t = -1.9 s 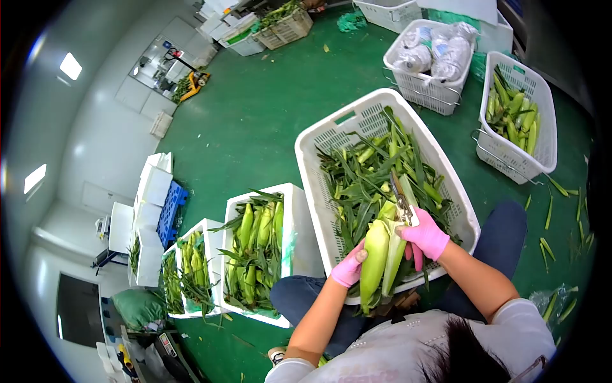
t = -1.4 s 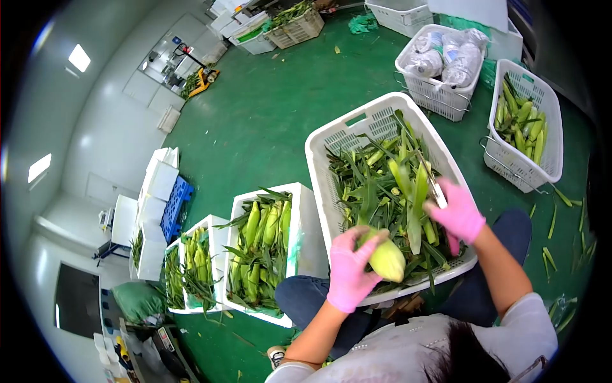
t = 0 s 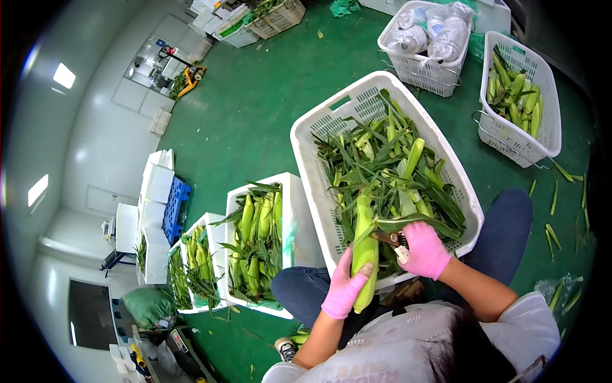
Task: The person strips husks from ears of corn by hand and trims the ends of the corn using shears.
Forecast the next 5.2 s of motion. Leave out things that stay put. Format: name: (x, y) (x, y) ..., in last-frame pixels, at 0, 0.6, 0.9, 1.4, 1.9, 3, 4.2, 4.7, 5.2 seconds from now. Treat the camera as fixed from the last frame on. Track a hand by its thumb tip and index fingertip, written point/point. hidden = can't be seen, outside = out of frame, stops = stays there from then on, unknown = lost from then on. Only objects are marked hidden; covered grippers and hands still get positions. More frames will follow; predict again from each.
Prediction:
red-handled shears: (398, 245) (395, 265) (398, 257) (413, 237) (338, 311) (373, 301) (365, 274) (408, 225) (414, 230)
ear of corn: (364, 256) (351, 255) (362, 269) (342, 283) (277, 341) (325, 381) hidden hidden hidden
ear of corn: hidden hidden hidden hidden hidden hidden (223, 272) (356, 240) (370, 259)
left hand: (371, 265)/(365, 245) (350, 265)/(353, 245) (355, 282)/(361, 254) (321, 283)/(362, 271) (266, 351)/(286, 325) (333, 379)/outside (232, 277)/(233, 273) (341, 276)/(360, 250) (357, 267)/(394, 261)
right hand: (401, 255)/(401, 226) (389, 284)/(380, 274) (390, 278)/(386, 245) (404, 253)/(399, 252) (343, 329)/(328, 314) (381, 318)/(370, 301) (361, 300)/(353, 279) (400, 254)/(399, 207) (415, 242)/(404, 216)

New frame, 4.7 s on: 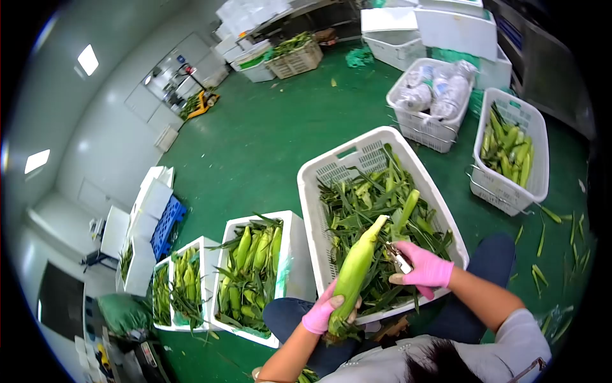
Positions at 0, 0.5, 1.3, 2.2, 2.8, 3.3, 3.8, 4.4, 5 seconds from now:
red-handled shears: (401, 260) (405, 266) (409, 262) (378, 292) (374, 299) (388, 292) (371, 313) (391, 299) (381, 256)
ear of corn: (355, 270) (365, 289) (346, 281) (311, 300) (317, 278) (249, 320) outside hidden hidden
ear of corn: hidden hidden hidden hidden hidden hidden (257, 253) (257, 253) (328, 244)
left hand: (341, 299)/(357, 280) (352, 296)/(386, 292) (330, 284)/(352, 283) (343, 301)/(320, 276) (316, 286)/(317, 266) (244, 327)/(250, 309) outside (266, 259)/(257, 263) (320, 275)/(309, 245)
right hand: (393, 284)/(394, 246) (406, 277)/(397, 254) (394, 278)/(394, 263) (369, 309)/(364, 294) (373, 314)/(360, 306) (384, 301)/(375, 298) (374, 322)/(362, 312) (382, 312)/(381, 303) (371, 279)/(373, 239)

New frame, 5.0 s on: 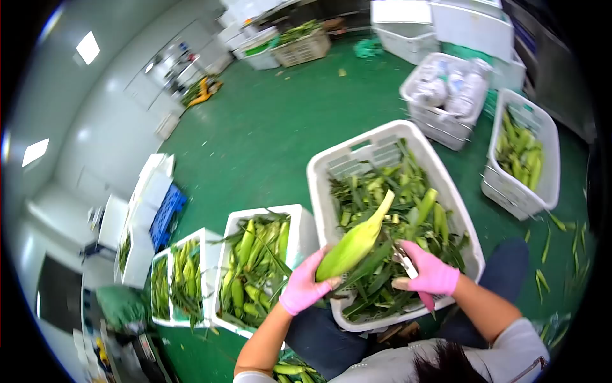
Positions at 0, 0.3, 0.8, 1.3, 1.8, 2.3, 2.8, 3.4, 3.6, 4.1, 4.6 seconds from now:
red-handled shears: (406, 262) (425, 264) (433, 273) (414, 300) (421, 293) (424, 319) (412, 304) (389, 317) (403, 308) (406, 298) (435, 273)
ear of corn: (350, 249) (389, 266) (411, 281) (379, 289) (373, 304) (387, 321) (283, 363) hidden hidden hidden hidden
ear of corn: (283, 241) (283, 241) (283, 241) (283, 241) (283, 241) (283, 241) (283, 241) (283, 241) (283, 241) (267, 249) (386, 266)
left hand: (340, 282)/(328, 248) (372, 293)/(376, 270) (382, 275)/(408, 251) (387, 291)/(375, 274) (378, 323)/(376, 290) (371, 342)/(400, 285) (284, 359)/(284, 348) (245, 315)/(244, 312) (270, 264)/(273, 267) (273, 264)/(257, 259) (380, 303)/(378, 265)
right hand: (396, 287)/(397, 243) (421, 279)/(419, 254) (430, 291)/(415, 277) (404, 320)/(409, 286) (415, 312)/(414, 304) (428, 340)/(406, 320) (410, 319)/(401, 309) (394, 335)/(383, 327) (401, 327)/(391, 318) (407, 316)/(395, 302) (428, 295)/(427, 271)

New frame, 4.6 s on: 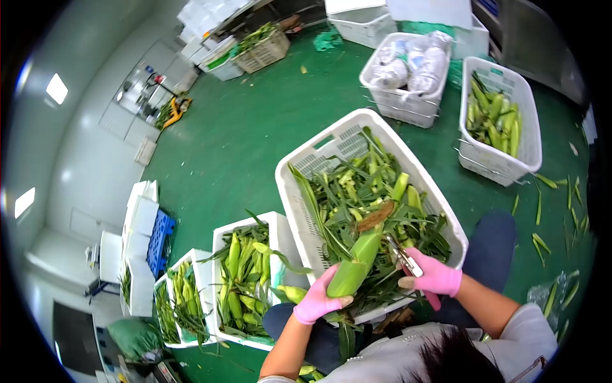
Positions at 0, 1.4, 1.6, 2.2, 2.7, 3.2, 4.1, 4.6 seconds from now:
red-handled shears: (407, 263) (493, 211) (402, 304) (401, 272) (400, 274) (398, 275) (417, 260) (416, 265)
ear of corn: (355, 263) (460, 204) (393, 271) (357, 302) outside hidden hidden hidden
ear of corn: (304, 297) (339, 296) (339, 296) (339, 296) (339, 296) (339, 296) (370, 265) (354, 291)
left hand: (353, 300)/(348, 262) (343, 245)/(323, 241) (376, 252)/(405, 256) (351, 305)/(370, 292) outside (277, 343)/(277, 330) (381, 285)/(364, 251) (358, 292)/(372, 279)
right hand: (402, 287)/(400, 262) (460, 223)/(470, 190) (408, 298)/(396, 285) (398, 286)/(393, 264) (409, 239)/(398, 242) (401, 270)/(392, 265) (412, 284)/(408, 244) (412, 279)/(411, 271)

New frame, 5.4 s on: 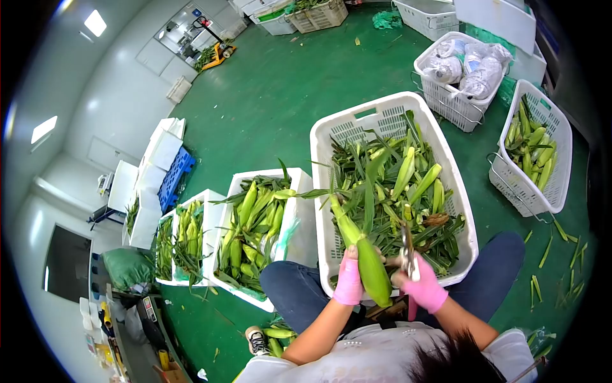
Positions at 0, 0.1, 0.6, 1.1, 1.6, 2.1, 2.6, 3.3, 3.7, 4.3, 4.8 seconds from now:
red-handled shears: (409, 262) (412, 239) (470, 204) (392, 268) (400, 294) (389, 299) (382, 300) (371, 263) (392, 237) (432, 228) (412, 254)
ear of corn: (368, 262) (369, 258) (306, 254) (361, 262) (350, 303) (283, 353) hidden hidden hidden hidden hidden
ear of corn: hidden hidden hidden hidden hidden hidden hidden (248, 206) (341, 234) (368, 259) (381, 238)
left hand: (353, 249)/(368, 242) (364, 253)/(375, 243) (277, 245)/(304, 239) (364, 276)/(355, 255) (345, 292)/(375, 301) (293, 358)/(279, 355) (226, 255)/(225, 252) (252, 229)/(241, 221) (329, 266)/(314, 234) (338, 276)/(352, 238) (369, 245)/(355, 227)
right hand: (393, 279)/(395, 263) (395, 249)/(398, 239) (448, 212)/(446, 199) (380, 290)/(384, 256) (395, 316)/(381, 302) (388, 311)/(381, 296) (378, 304)/(377, 300) (363, 285)/(361, 259) (383, 253)/(389, 219) (421, 243)/(422, 234) (396, 273)/(396, 246)

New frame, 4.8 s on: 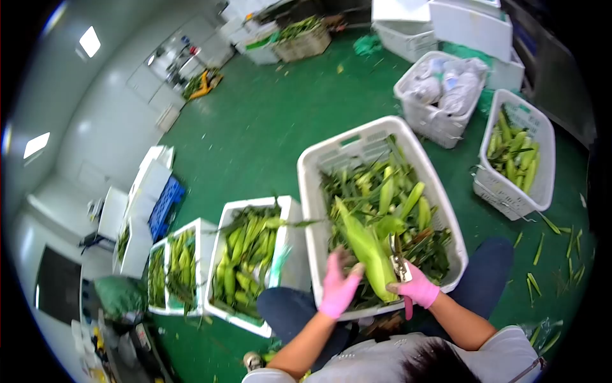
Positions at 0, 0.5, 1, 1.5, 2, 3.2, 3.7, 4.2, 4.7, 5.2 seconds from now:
red-handled shears: (402, 269) (391, 274) (394, 294) (394, 271) (413, 241) hidden (372, 263) (402, 279) (398, 275) (388, 290)
ear of corn: (371, 257) (351, 289) (346, 299) (360, 277) outside hidden hidden hidden hidden hidden
ear of corn: hidden hidden hidden hidden hidden (238, 270) (342, 255) (360, 268) (335, 271) (363, 280)
left hand: (360, 264)/(345, 249) (357, 298)/(355, 275) (339, 309)/(364, 291) (367, 297)/(358, 263) (275, 382)/(265, 382) (252, 277)/(237, 272) (343, 277)/(324, 252) (354, 286)/(352, 237) (338, 277)/(338, 258) (369, 287)/(362, 270)
right hand: (388, 288)/(386, 263) (384, 291)/(382, 256) (392, 314)/(383, 299) (375, 289)/(381, 274) (407, 241)/(412, 234) (363, 319)/(365, 314) (366, 282)/(370, 252) (406, 295)/(386, 292) (397, 284)/(388, 283) (378, 309)/(387, 278)

